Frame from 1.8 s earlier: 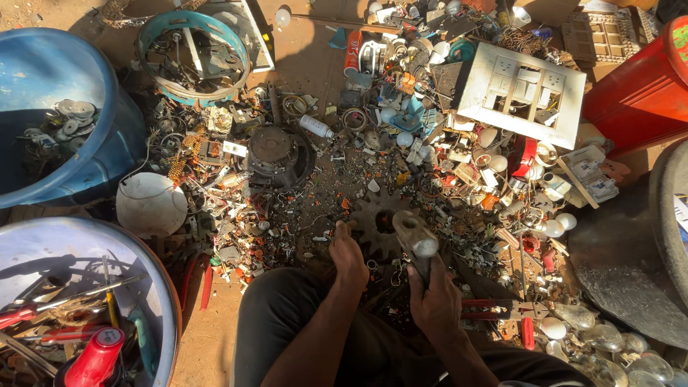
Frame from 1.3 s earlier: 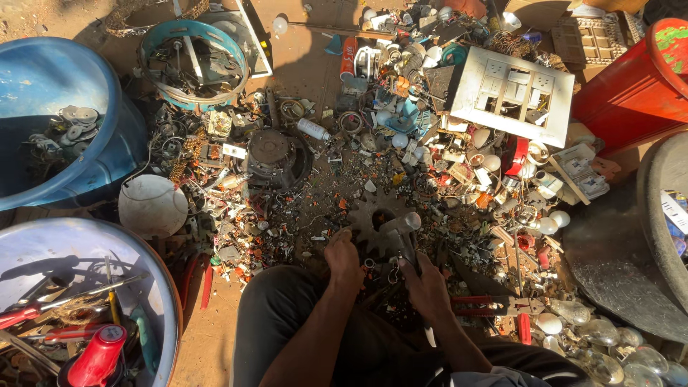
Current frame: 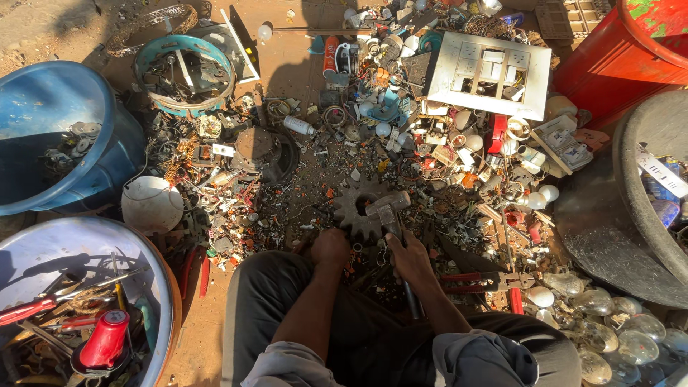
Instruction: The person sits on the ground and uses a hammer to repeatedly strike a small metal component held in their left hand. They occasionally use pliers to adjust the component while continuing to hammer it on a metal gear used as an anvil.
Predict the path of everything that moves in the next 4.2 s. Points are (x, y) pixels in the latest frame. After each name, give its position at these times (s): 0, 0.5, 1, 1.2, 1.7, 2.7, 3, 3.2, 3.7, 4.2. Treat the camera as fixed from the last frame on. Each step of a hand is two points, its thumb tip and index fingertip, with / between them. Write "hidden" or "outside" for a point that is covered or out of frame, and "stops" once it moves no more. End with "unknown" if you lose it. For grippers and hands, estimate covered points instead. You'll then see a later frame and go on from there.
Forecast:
left hand: (341, 240)/(339, 244) (342, 239)/(343, 238) (335, 225)/(341, 224) (269, 205)/(278, 204) (307, 199)/(311, 213) (342, 245)/(339, 244) stops
right hand: (390, 236)/(398, 229) (392, 235)/(396, 234) (391, 236)/(392, 236) (391, 236)/(395, 236) (385, 246)/(394, 244) (388, 251)/(399, 241) stops

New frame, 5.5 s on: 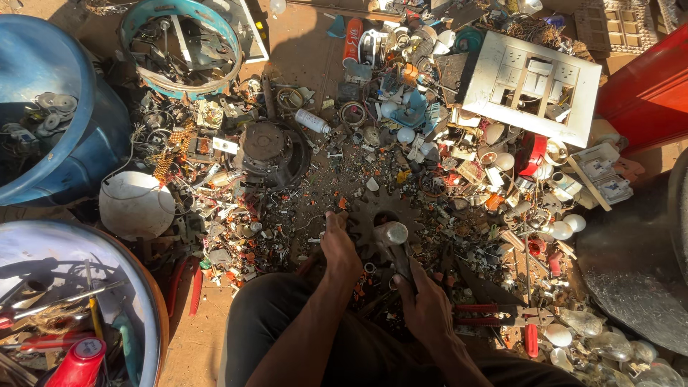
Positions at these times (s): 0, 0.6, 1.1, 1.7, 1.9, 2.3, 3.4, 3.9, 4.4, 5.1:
small metal component: (345, 216) (340, 217) (339, 217) (353, 226) (363, 239) (366, 238) stops
left hand: (327, 215)/(342, 214) (324, 214)/(342, 213) (321, 215)/(341, 214) (354, 227)/(355, 225) (366, 237)/(365, 234) (366, 240)/(364, 236) (366, 242)/(367, 241) stops

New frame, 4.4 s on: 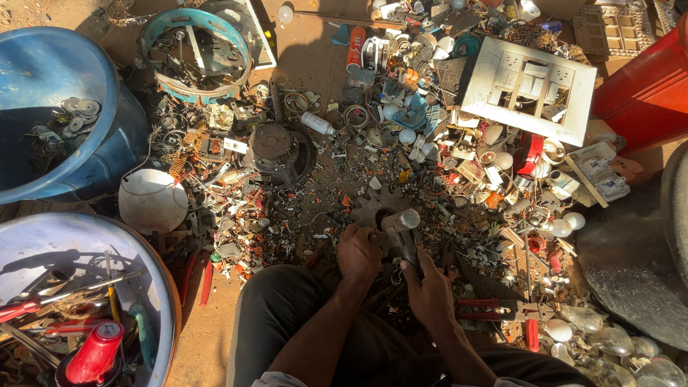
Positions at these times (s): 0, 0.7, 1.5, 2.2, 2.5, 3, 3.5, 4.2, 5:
metal hammer: (407, 248) (404, 248) (417, 259) (441, 267) (441, 267) (441, 267) (441, 267) (441, 267) (429, 253)
small metal component: (373, 235) (374, 236) (373, 234) (406, 281) (412, 304) hidden hidden (405, 284) (368, 239)
left hand: (371, 235)/(370, 236) (373, 235)/(372, 236) (372, 234)/(371, 234) (400, 289)/(398, 282) (405, 309)/(406, 303) (375, 374)/(374, 346) outside (401, 285)/(406, 284) (370, 238)/(368, 235)
right hand: (404, 267)/(414, 249) (401, 267)/(413, 248) (415, 260)/(412, 258) (409, 280)/(401, 282) (414, 300)/(407, 311) (435, 312)/(425, 316) (398, 312)/(392, 319) (410, 286)/(400, 287) (430, 262)/(434, 240)

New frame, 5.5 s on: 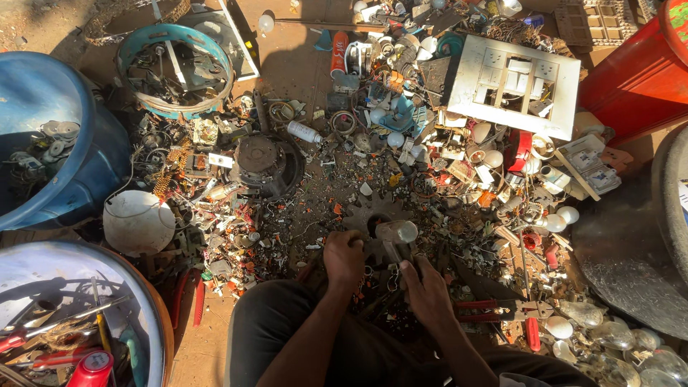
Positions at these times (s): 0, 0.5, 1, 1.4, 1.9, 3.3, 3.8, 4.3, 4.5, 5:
metal hammer: (402, 256) (390, 253) (389, 252) (387, 255) (390, 254) (409, 274) stops
small metal component: (358, 242) (354, 240) (354, 239) (356, 241) (357, 242) (389, 308) (378, 234) (392, 253) (399, 262) (420, 337)
left hand: (357, 240)/(356, 235) (352, 240)/(353, 237) (355, 239)/(356, 234) (357, 240)/(358, 235) (357, 239)/(359, 234) (389, 304)/(394, 307) (374, 239)/(371, 237) (373, 230)/(373, 227) (396, 265)/(398, 266) (420, 339)/(421, 334)
right hand: (404, 261)/(403, 261) (390, 261)/(391, 263) (391, 263)/(394, 262) (392, 264)/(396, 260) (391, 264)/(394, 264) (416, 306)/(408, 304) outside (586, 377)/(597, 347) (478, 314)/(460, 308) (431, 321)/(415, 321)

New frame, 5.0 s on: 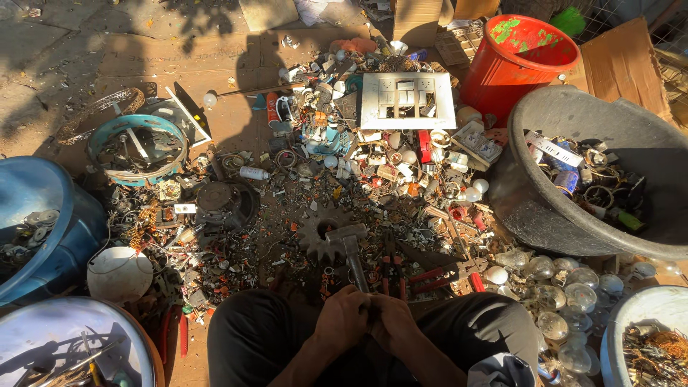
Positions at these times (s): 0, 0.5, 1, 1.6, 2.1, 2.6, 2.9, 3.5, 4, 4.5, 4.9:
rusty metal strip: hidden hidden hidden hidden hidden hidden hidden hidden (340, 181) (387, 215) (371, 254)
left hand: (365, 307)/(365, 304) (299, 268)/(297, 262) (350, 204)/(345, 207) (365, 197)/(359, 198) (287, 189)/(290, 184) (201, 222)/(204, 219) (178, 231)/(179, 229) (314, 216)/(305, 210) (308, 213)/(303, 209) (345, 215)/(351, 211) (357, 264)/(359, 242)
right hand: (374, 293)/(362, 297) (447, 289)/(439, 280) (451, 274)/(455, 254) (396, 276)/(396, 267) (397, 284)/(399, 277) (400, 285)/(397, 272) (396, 280)/(396, 272) (387, 257)/(385, 250) (350, 183)/(352, 179) (403, 208)/(399, 207) (397, 251)/(398, 238)

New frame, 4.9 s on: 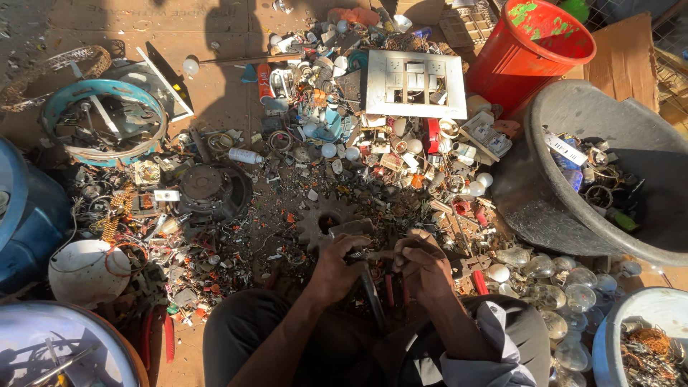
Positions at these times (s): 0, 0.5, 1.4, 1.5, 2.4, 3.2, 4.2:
red-handled pliers: (396, 285) hidden hidden hidden hidden hidden (395, 259)
rusty metal strip: (381, 255) (359, 258) (344, 246) (287, 229) hidden hidden hidden
small scrap metal piece: hidden hidden hidden hidden (168, 214) (342, 270) (337, 248)
left hand: (366, 267)/(368, 241) (351, 260)/(353, 253) (331, 247)/(335, 248) (290, 228)/(293, 227) (181, 205)/(185, 208) (335, 272)/(336, 274) (334, 251)/(338, 251)
right hand: (408, 251)/(410, 237) (375, 265)/(373, 255) (363, 260)/(363, 251) (363, 261)/(364, 252) (351, 275)/(350, 263) (350, 272)/(346, 275) (381, 274)/(403, 259)

